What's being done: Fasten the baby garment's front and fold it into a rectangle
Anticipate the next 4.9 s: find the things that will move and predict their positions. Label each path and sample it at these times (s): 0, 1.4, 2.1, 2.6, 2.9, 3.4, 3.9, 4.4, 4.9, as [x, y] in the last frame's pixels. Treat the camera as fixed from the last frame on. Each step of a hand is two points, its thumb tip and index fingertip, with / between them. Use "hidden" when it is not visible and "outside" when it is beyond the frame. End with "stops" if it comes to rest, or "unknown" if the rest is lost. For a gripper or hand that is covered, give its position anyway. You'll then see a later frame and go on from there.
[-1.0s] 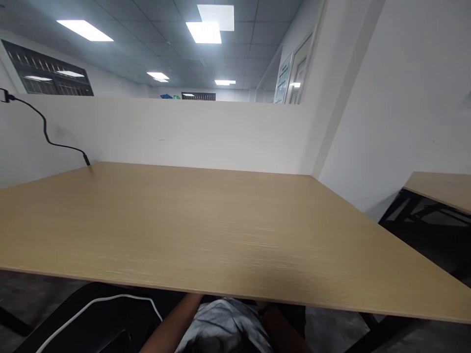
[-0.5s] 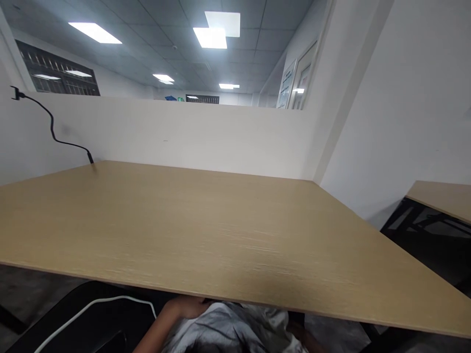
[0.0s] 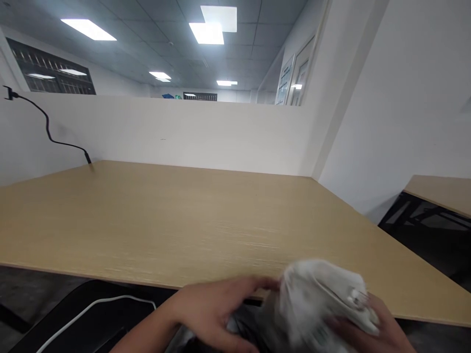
white printed baby shirt: [316, 306] [235, 236] [221, 234] [227, 253] [224, 248] stops
small size sticker: hidden [231, 209] [216, 213] [221, 217] [223, 219] hidden hidden hidden hidden
left hand: outside/[282, 290] [212, 202]/[210, 200] [202, 210]/[202, 210] [214, 220]/[214, 212] [218, 229]/[224, 213] [219, 229]/[225, 214] unknown
right hand: [314, 300]/[310, 275] [249, 244]/[252, 234] [236, 267]/[235, 259] [229, 233]/[229, 236] [228, 235]/[228, 219] [227, 219]/[229, 218] [225, 220]/[229, 218] [226, 221]/[228, 217] [227, 216]/[228, 220]

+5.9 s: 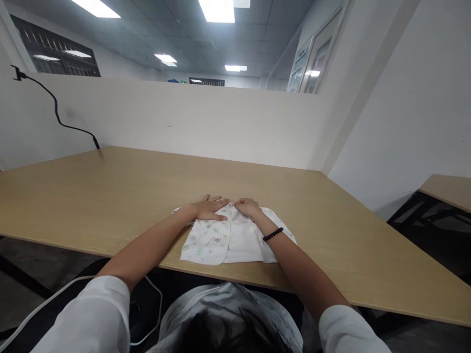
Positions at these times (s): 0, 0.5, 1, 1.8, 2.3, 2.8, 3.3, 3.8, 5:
small size sticker: [233, 205] [240, 191] [238, 197] [234, 207] hidden hidden hidden hidden hidden
left hand: [227, 221]/[230, 202] [226, 221]/[232, 204] [229, 232]/[238, 216] unknown
right hand: [234, 206]/[236, 208] [240, 192]/[242, 195] unknown

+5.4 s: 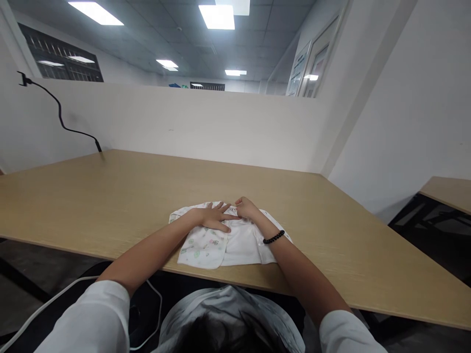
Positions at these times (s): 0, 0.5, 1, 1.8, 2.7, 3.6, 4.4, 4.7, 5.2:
white printed baby shirt: [229, 237] [229, 238] [229, 237] [229, 238] [230, 238] [230, 237] [234, 230] stops
right hand: [238, 216]/[236, 206] [235, 209]/[238, 201] [236, 207]/[239, 202] [238, 210]/[244, 201] [240, 210]/[245, 203] [244, 211]/[242, 212] [260, 211]/[262, 208] [254, 205]/[257, 201] [263, 210]/[266, 209]

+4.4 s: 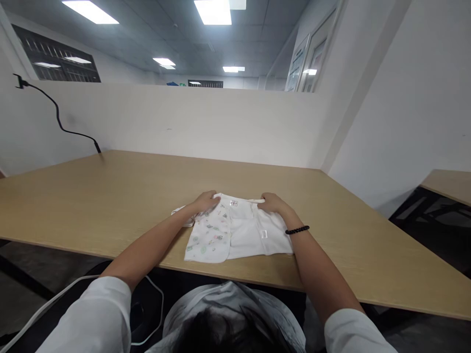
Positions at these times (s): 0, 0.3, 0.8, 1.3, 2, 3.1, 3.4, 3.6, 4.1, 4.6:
left hand: [219, 199]/[216, 203] [216, 193]/[213, 197] [212, 200]/[211, 201] [216, 198]/[215, 193] [240, 229]/[249, 214] [228, 205]/[230, 204] [224, 206]/[227, 204] [226, 209]/[230, 205] [225, 208]/[229, 205] [230, 211]/[228, 213]
right hand: [260, 207]/[261, 205] [253, 202]/[256, 198] [262, 207]/[266, 206] [252, 203]/[253, 201] [261, 218]/[258, 212] [254, 231]/[261, 225] [255, 232]/[260, 230] [251, 217]/[256, 218] [243, 213]/[239, 212] [243, 211]/[247, 200]

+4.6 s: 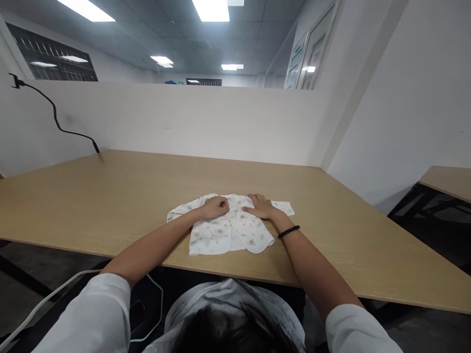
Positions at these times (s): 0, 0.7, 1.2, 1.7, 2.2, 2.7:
white printed baby shirt: [231, 224] [232, 225] [234, 224] [235, 224] [238, 229] [239, 232]
left hand: [229, 209]/[227, 211] [223, 201]/[222, 202] [209, 205]/[208, 201] [193, 201]/[192, 203] [222, 205]/[222, 186] [236, 228]/[239, 206]
right hand: [242, 209]/[246, 198] [264, 201]/[267, 202] [247, 199]/[245, 193] [236, 213]/[239, 195] [242, 207]/[240, 199] [244, 202]/[242, 200]

